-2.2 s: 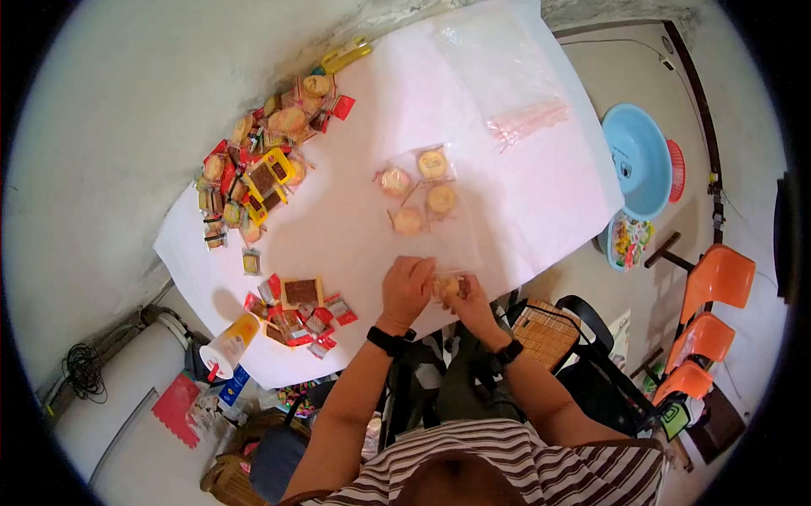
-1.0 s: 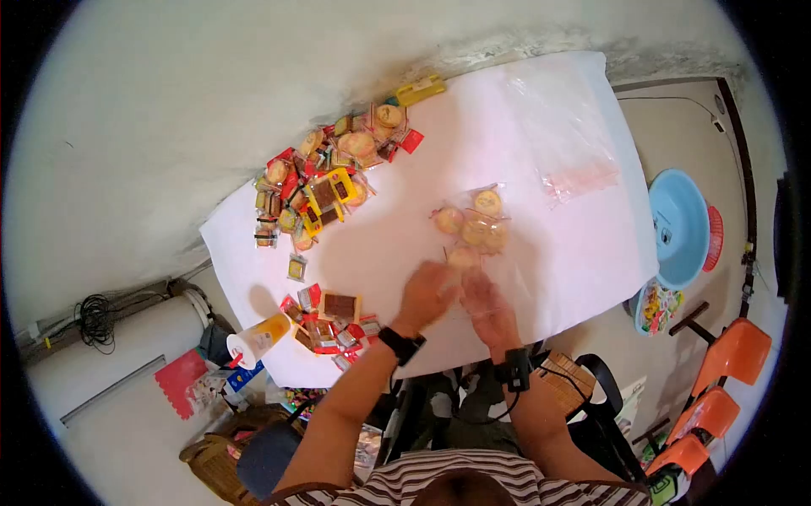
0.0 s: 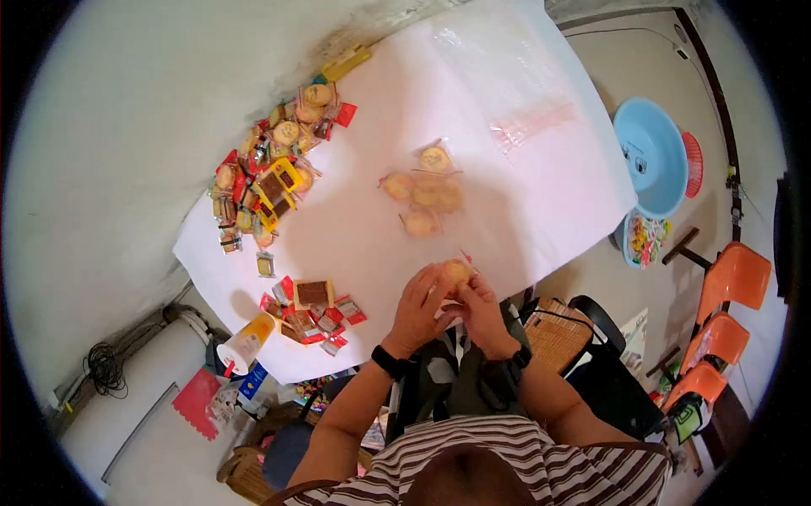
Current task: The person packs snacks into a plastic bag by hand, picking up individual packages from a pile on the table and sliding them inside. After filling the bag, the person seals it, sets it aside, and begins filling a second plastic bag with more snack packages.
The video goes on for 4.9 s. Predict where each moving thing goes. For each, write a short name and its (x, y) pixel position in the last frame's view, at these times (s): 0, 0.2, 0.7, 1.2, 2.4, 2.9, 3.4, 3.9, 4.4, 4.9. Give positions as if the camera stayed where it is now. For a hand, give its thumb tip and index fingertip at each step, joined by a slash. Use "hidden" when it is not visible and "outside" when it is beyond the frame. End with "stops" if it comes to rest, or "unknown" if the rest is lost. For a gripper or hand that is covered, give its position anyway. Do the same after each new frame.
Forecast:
clear zip plastic bag: (438, 218) (438, 218) (434, 209) (427, 212) (436, 214) (436, 210) (428, 206) (430, 205) (429, 198) (422, 208)
wrapped round cookie: (455, 275) (487, 294) (428, 239) (407, 212) stops
wrapped round cookie: (286, 133) (286, 133) (286, 133) (286, 133) (472, 288) (460, 260) (446, 202) stops
wrapped round cookie: (317, 94) (317, 94) (317, 94) (317, 94) (317, 94) (317, 94) (317, 94) (317, 94) (315, 100) (354, 249)
left hand: (454, 302)/(450, 276) (454, 284)/(440, 252) (443, 270)/(445, 261) (428, 266)/(425, 251) (458, 302)/(461, 276) (446, 267)/(453, 251) (430, 257)/(429, 234) (375, 226)/(365, 198) (311, 117)/(301, 120) (341, 261)/(341, 252)
right hand: (462, 278)/(452, 265) (494, 295)/(486, 283) (441, 243)/(444, 223) (456, 234)/(440, 221) (476, 287)/(468, 277) (459, 264)/(460, 248) (445, 239)/(446, 215) (464, 251)/(477, 225) (449, 246)/(447, 235) (441, 263)/(440, 255)

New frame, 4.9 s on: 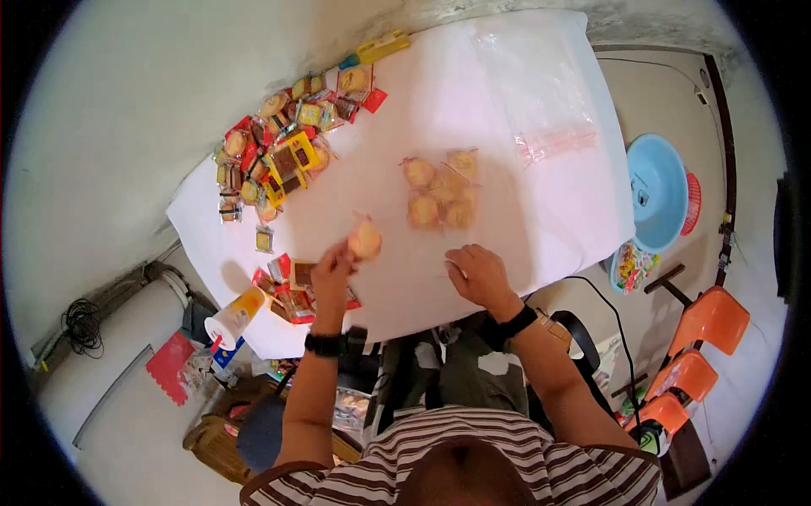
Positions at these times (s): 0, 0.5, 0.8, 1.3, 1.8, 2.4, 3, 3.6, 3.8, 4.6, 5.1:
wrapped round cookie: (365, 239) (440, 249) (456, 214) (456, 214) (456, 214) (456, 214) (456, 214) (456, 214) hidden hidden hidden
wrapped round cookie: (355, 81) (355, 81) (355, 81) (355, 81) (356, 89) (417, 306) (430, 248) (442, 249) (437, 232) (428, 196) (428, 196)
left hand: (350, 248)/(349, 239) (423, 259)/(425, 249) (439, 221)/(436, 207) (361, 211)/(361, 201) (364, 101)/(361, 71) (399, 312)/(396, 296) (415, 261)/(413, 246) (420, 266)/(432, 258) (426, 246)/(432, 248) (333, 230)/(342, 229) (279, 118)/(269, 101)
right hand: (449, 266)/(450, 258) (431, 279)/(430, 269) (436, 276)/(434, 268) (444, 273)/(443, 265) (439, 271)/(438, 263) (433, 267)/(435, 259) (437, 276)/(436, 270) (433, 278)/(434, 272) (432, 282)/(432, 273) (438, 277)/(438, 271) (431, 279)/(432, 273)

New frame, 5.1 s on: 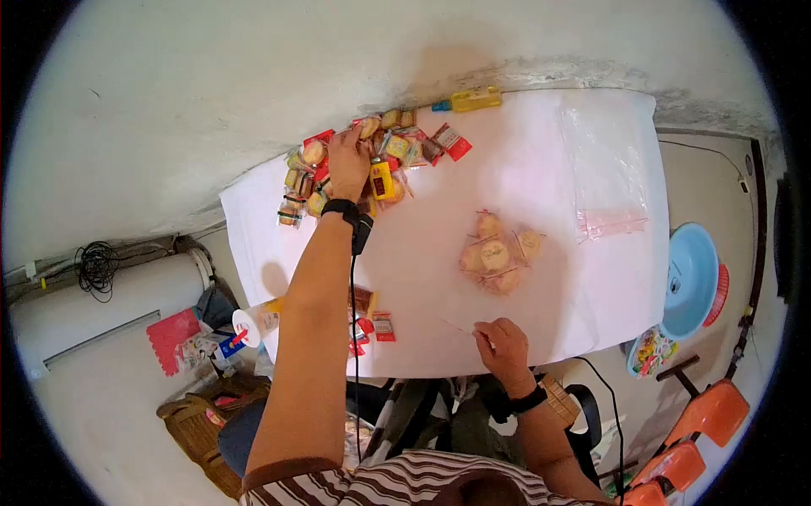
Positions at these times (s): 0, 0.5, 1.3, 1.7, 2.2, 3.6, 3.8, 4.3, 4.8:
wrapped round cookie: (365, 128) (411, 310) (475, 273) hidden hidden hidden hidden hidden hidden
wrapped round cookie: (329, 226) (329, 226) (329, 226) (329, 226) (337, 240) (468, 280) stops
wrapped round cookie: (394, 191) (394, 191) (394, 191) (394, 191) (394, 191) (394, 191) (394, 191) (394, 183) (404, 252)
left hand: (366, 141)/(359, 122) (400, 320)/(404, 322) (462, 286)/(456, 269) (354, 267)/(348, 254) (346, 239)/(329, 231) (471, 320)/(471, 298) (415, 308)/(416, 300) (398, 189)/(393, 169) (413, 251)/(402, 220)
right hand: (478, 330)/(480, 325) (481, 318)/(486, 312) (463, 325)/(463, 321) (461, 326)/(461, 319) (463, 322)/(463, 316) (468, 327)/(469, 321) stops

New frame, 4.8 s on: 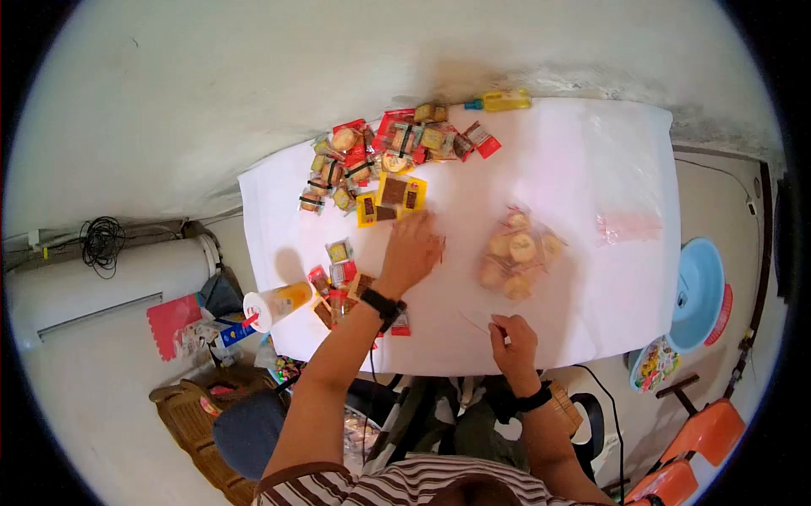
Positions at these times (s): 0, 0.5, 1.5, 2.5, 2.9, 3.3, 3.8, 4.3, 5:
clear zip plastic bag: (511, 268) (510, 265) (510, 274) (516, 271) (518, 282) (530, 300) (517, 302) (510, 308) (509, 296)
wrapped round cookie: hidden hidden hidden hidden hidden hidden hidden (491, 307) (423, 255)
yellow-edged brown snack pack: (400, 192) (406, 201) (412, 215) stops
left hand: (438, 244)/(430, 211) (413, 197)/(390, 164) (472, 323)/(473, 312) (435, 287)/(432, 259) (464, 303)/(476, 294) (472, 311)/(476, 304) (506, 305)/(513, 284) (476, 344)/(490, 327) (404, 262)/(398, 248)
right hand: (492, 324)/(495, 318) (491, 322)/(493, 316) (497, 335)/(502, 335) (505, 331)/(509, 327) (529, 333)/(532, 330) (557, 333)/(560, 329) (520, 346)/(523, 346) (512, 345)/(516, 344) (519, 346)/(522, 342)

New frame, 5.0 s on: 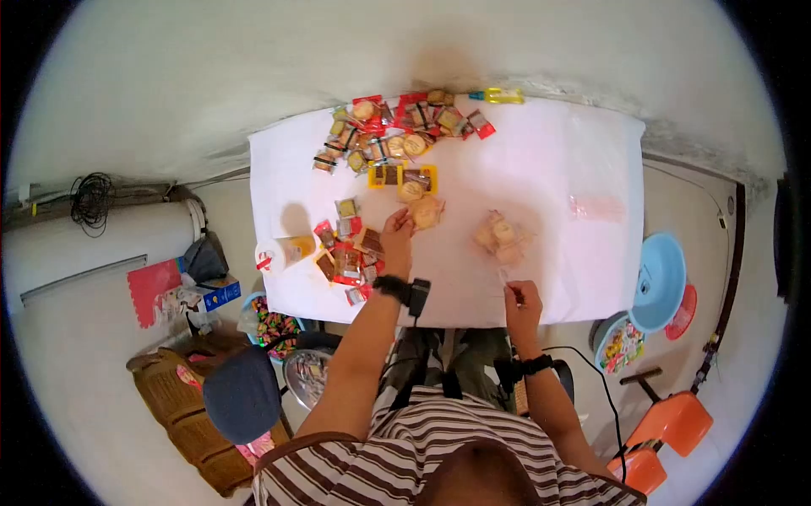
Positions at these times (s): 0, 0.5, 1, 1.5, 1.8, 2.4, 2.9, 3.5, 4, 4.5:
clear zip plastic bag: (499, 245) (502, 243) (526, 294) hidden hidden hidden hidden hidden hidden hidden
left hand: (410, 216)/(405, 205) (464, 283)/(473, 256) (476, 270)/(486, 263) unknown
right hand: (507, 287)/(509, 283) (528, 273)/(530, 259) (582, 286)/(578, 281) unknown

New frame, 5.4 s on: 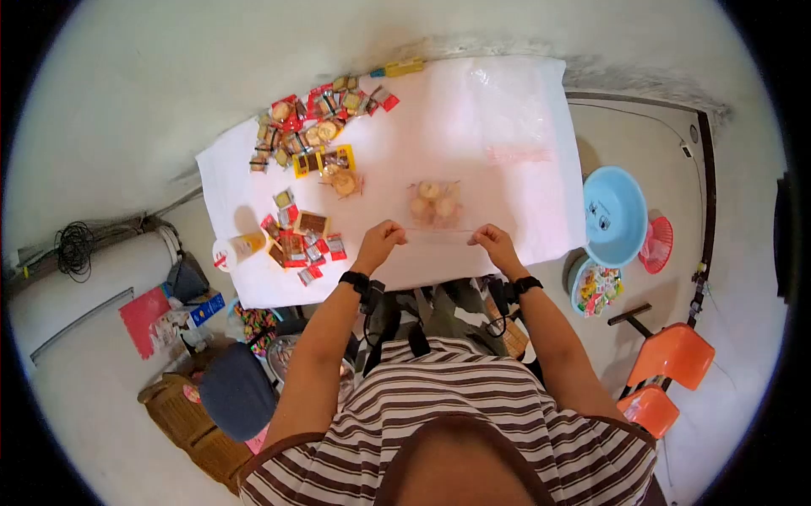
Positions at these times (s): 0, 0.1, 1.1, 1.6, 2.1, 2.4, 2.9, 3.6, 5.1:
clear zip plastic bag: (436, 213) (436, 214) (391, 214) (273, 380) (284, 379) (290, 370) (302, 362) (302, 362) hidden
clear zip plastic bag: (509, 114) (509, 114) (509, 114) (509, 114) (509, 114) (509, 114) (509, 114) (511, 117) (312, 149)
left hand: (403, 230)/(402, 231) (403, 225)/(402, 227) (388, 215)/(392, 204) (275, 377)/(275, 366) (287, 384)/(285, 384) (292, 374)/(292, 373) (296, 348)/(299, 339) (387, 278)/(388, 268) (205, 204)/(196, 174)
right hand: (475, 232)/(474, 236) (473, 228)/(473, 233) (481, 207)/(476, 208) (417, 259)/(419, 259) (390, 274)/(396, 274) (394, 278)/(397, 279) (422, 265)/(423, 266) (516, 152)/(512, 148) (296, 158)/(288, 146)

